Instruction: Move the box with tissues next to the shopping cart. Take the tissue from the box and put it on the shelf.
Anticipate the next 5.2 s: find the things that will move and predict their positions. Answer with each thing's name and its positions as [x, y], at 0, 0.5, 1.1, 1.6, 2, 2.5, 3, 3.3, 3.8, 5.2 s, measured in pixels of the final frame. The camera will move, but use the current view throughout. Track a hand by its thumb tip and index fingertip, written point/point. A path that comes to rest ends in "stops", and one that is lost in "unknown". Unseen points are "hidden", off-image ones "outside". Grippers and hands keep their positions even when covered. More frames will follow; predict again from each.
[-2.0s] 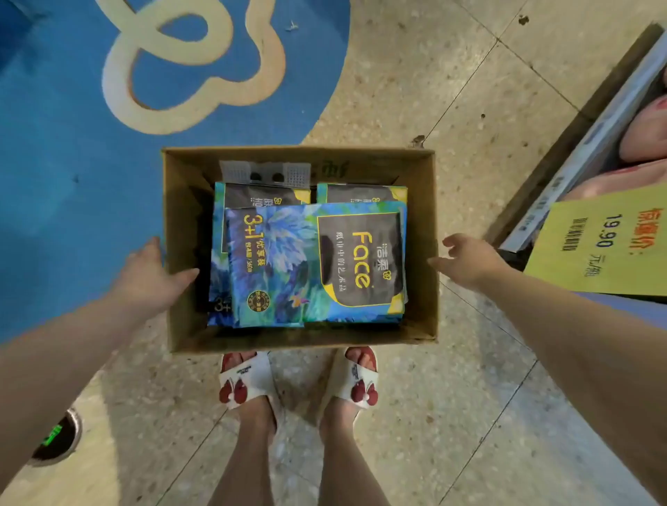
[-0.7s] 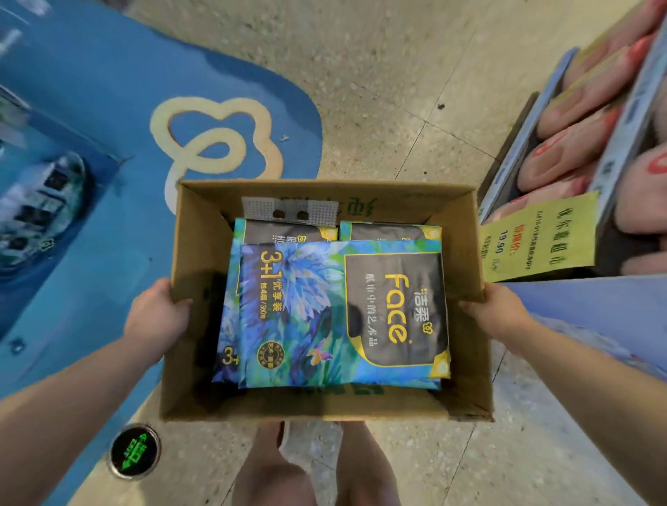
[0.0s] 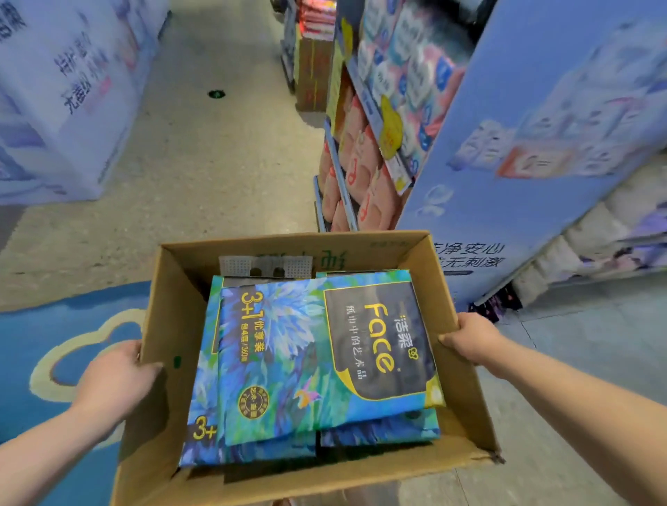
open cardboard box: [302, 365] [513, 395] outside outside outside hidden outside outside outside outside
blue Face tissue pack: [327, 355] [543, 385] outside outside hidden hidden hidden outside outside outside
blue Face tissue pack: [377, 430] outside outside outside hidden hidden outside outside outside outside
blue Face tissue pack: [242, 443] [426, 441] outside outside outside outside outside outside outside outside
left hand: [158, 360]/[154, 356] [349, 312]/[344, 313] outside outside outside outside outside outside outside outside
right hand: [440, 337]/[440, 333] outside outside unknown

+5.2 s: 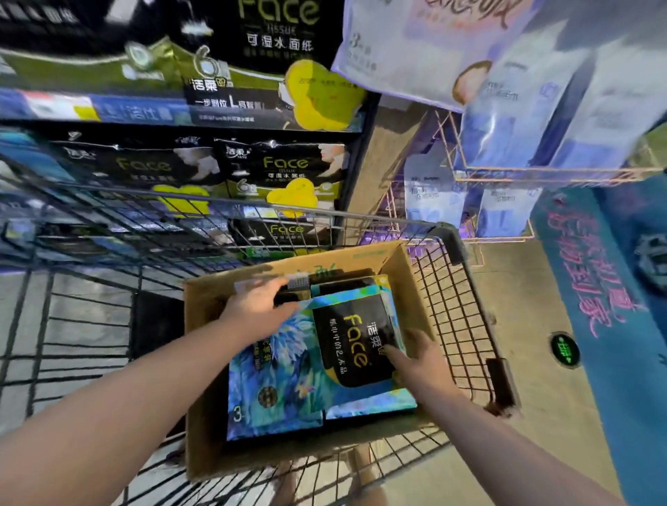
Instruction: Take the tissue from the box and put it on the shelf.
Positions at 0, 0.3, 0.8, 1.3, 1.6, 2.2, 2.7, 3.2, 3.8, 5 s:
blue Face tissue pack: [328, 353] [325, 357] [305, 349] [183, 473] hidden hidden hidden hidden hidden hidden
left hand: [301, 298]/[286, 273] [321, 325]/[303, 295] [287, 322]/[272, 320] [131, 395]/[121, 410] unknown
right hand: [384, 349]/[402, 334] [360, 367]/[381, 391] [334, 351]/[351, 334] [239, 343]/[277, 253] unknown

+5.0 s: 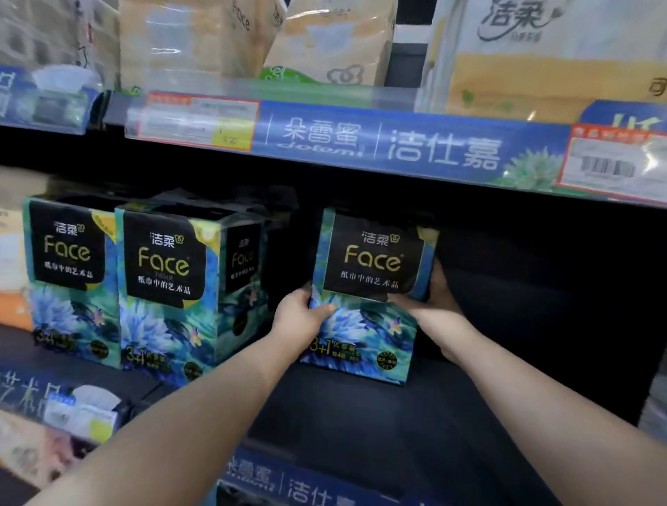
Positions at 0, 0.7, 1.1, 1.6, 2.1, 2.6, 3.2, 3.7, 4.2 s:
blue Face tissue pack: [367, 294] [356, 284] [349, 277] [337, 271] [335, 268] [325, 273] [325, 273] hidden hidden
left hand: [336, 304]/[322, 291] [319, 304]/[294, 279] [313, 315]/[290, 285] [309, 313]/[287, 287] [312, 315]/[290, 292] [329, 373]/[318, 343] outside/[471, 505] unknown
right hand: [387, 295]/[419, 251] [362, 322]/[383, 300] [356, 315]/[377, 292] [346, 309]/[365, 286] [349, 302]/[366, 292] [371, 374]/[380, 336] outside unknown

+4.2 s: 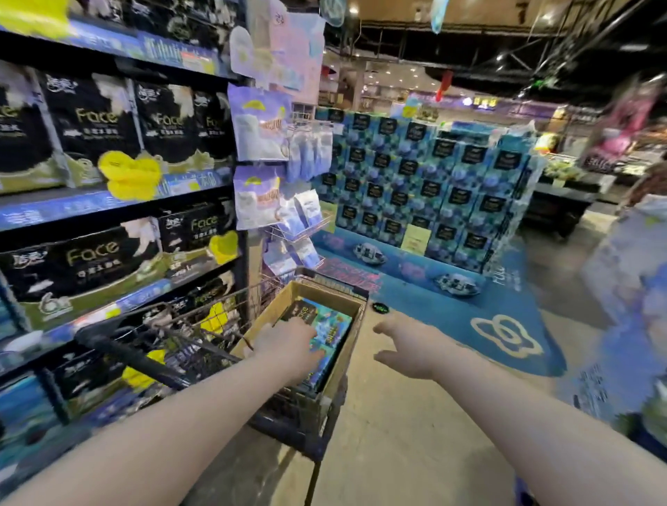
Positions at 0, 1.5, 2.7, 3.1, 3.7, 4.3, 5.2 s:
blue Face tissue pack: [321, 326] [321, 326] [316, 326] [318, 320] [314, 271] [323, 248] outside
left hand: [326, 349]/[310, 339] [338, 318]/[323, 323] [314, 331]/[287, 338] [312, 325]/[288, 334] [310, 280]/[301, 281] [331, 254]/[321, 248] outside
right hand: [373, 350]/[370, 328] [377, 290]/[365, 287] [319, 319]/[317, 316] [320, 311]/[314, 309] [321, 268]/[310, 264] [333, 239]/[300, 235] [212, 491]/[95, 473]

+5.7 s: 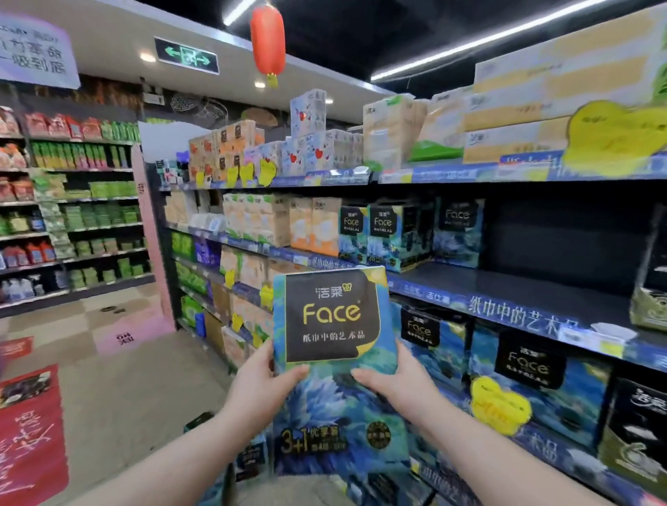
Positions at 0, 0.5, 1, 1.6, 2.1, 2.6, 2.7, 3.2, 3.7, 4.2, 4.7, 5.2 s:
blue Face tissue pack: [338, 370] [455, 295] [475, 250] [507, 244] [515, 241] [512, 238] [513, 237] [513, 238] [513, 236] [506, 232] stops
left hand: [307, 368]/[300, 339] [430, 284]/[426, 272] [457, 236]/[454, 234] [487, 242]/[482, 236] [466, 270]/[460, 262] [460, 281]/[457, 273] [460, 281]/[458, 272] [460, 281]/[458, 273] [460, 280]/[457, 273] [466, 275]/[466, 266] [494, 306]/[502, 296] outside
right hand: [350, 368]/[367, 333] [462, 294]/[476, 284] [479, 243]/[487, 246] [510, 251]/[528, 251] [518, 245]/[538, 233] [515, 246]/[535, 234] [514, 246]/[539, 232] [514, 255]/[533, 247] [517, 254]/[541, 249] [490, 273]/[505, 259] [509, 312]/[532, 300] outside

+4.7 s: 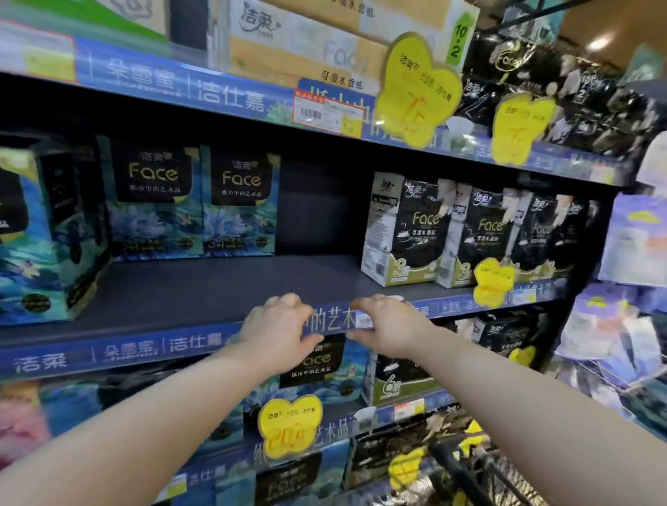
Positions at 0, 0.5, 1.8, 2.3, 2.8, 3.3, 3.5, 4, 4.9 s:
left hand: [325, 329]/[314, 305] outside outside outside outside outside outside outside/[666, 463] unknown
right hand: [345, 330]/[348, 299] outside outside outside outside outside outside outside/[652, 431] unknown

